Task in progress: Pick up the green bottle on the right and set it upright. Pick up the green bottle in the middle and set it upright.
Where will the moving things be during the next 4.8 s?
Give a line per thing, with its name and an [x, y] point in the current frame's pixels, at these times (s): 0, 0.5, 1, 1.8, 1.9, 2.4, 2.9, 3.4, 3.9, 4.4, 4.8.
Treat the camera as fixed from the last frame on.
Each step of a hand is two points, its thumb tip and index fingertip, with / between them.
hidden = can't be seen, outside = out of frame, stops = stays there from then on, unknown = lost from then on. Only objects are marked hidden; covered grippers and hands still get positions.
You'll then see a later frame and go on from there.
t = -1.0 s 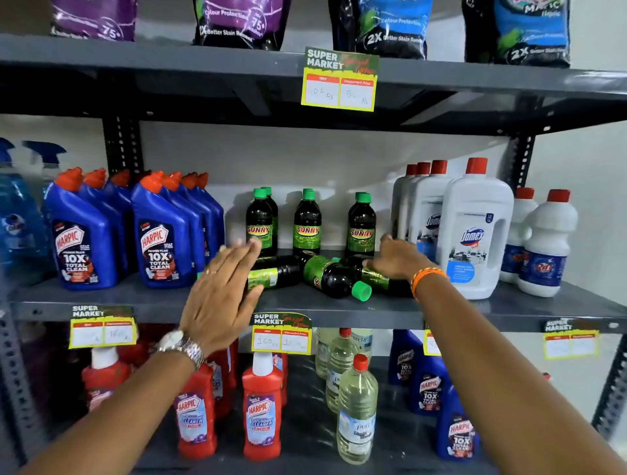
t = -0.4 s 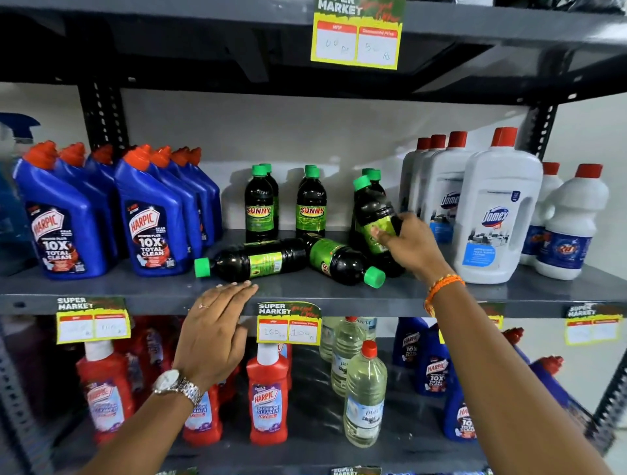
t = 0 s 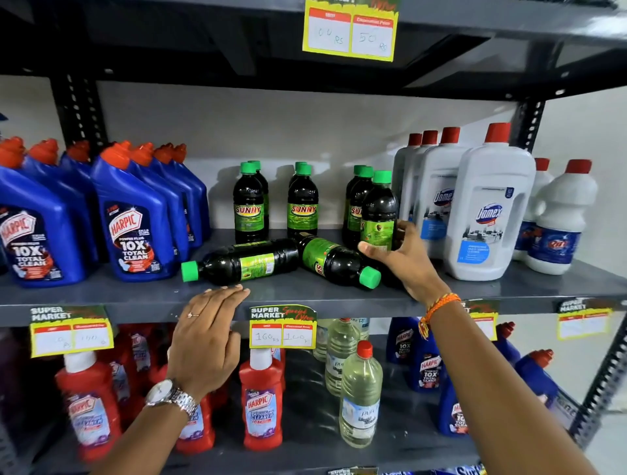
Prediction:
dark Sunny bottle with green cap: [333, 261] [333, 261] [333, 261] [330, 258] [335, 255] [320, 232] [319, 231] [317, 230] stops
dark Sunny bottle with green cap: [245, 264] [245, 264] [245, 264] [245, 264] [245, 264] [245, 264] [245, 264] [245, 264] [245, 264] [236, 263] [228, 230]
left hand: [231, 328]/[241, 294] [231, 328]/[242, 293] [231, 329]/[243, 294] [231, 332]/[243, 294] [232, 331]/[243, 294] [233, 330]/[244, 294] [232, 332]/[244, 294] [234, 331]/[245, 293] [205, 342]/[220, 296] [174, 338]/[191, 296] [177, 331]/[192, 296]
right hand: [359, 246]/[384, 229] [368, 253]/[383, 233] [377, 254]/[385, 233] [326, 262]/[363, 270] [329, 259]/[363, 253] [307, 222]/[317, 210] [309, 264]/[323, 236] [300, 265]/[332, 236] [301, 248]/[343, 214] [249, 280]/[234, 242] [224, 247]/[244, 209]

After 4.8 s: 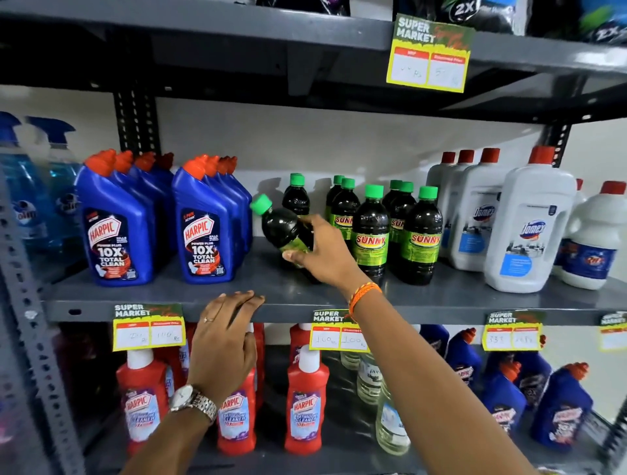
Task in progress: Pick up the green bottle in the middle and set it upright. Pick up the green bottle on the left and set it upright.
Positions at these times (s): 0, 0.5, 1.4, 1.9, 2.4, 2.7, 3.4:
left hand: [244, 331]/[256, 298] [241, 331]/[254, 297] [241, 332]/[255, 297] [271, 293]/[259, 268] [311, 276]/[296, 257] [309, 278]/[295, 252] [301, 283]/[269, 245]
right hand: [286, 253]/[302, 218] [270, 275]/[308, 244] [287, 278]/[289, 254] [333, 270]/[353, 248] [352, 273]/[371, 252] [356, 276]/[365, 256] [360, 281]/[376, 257]

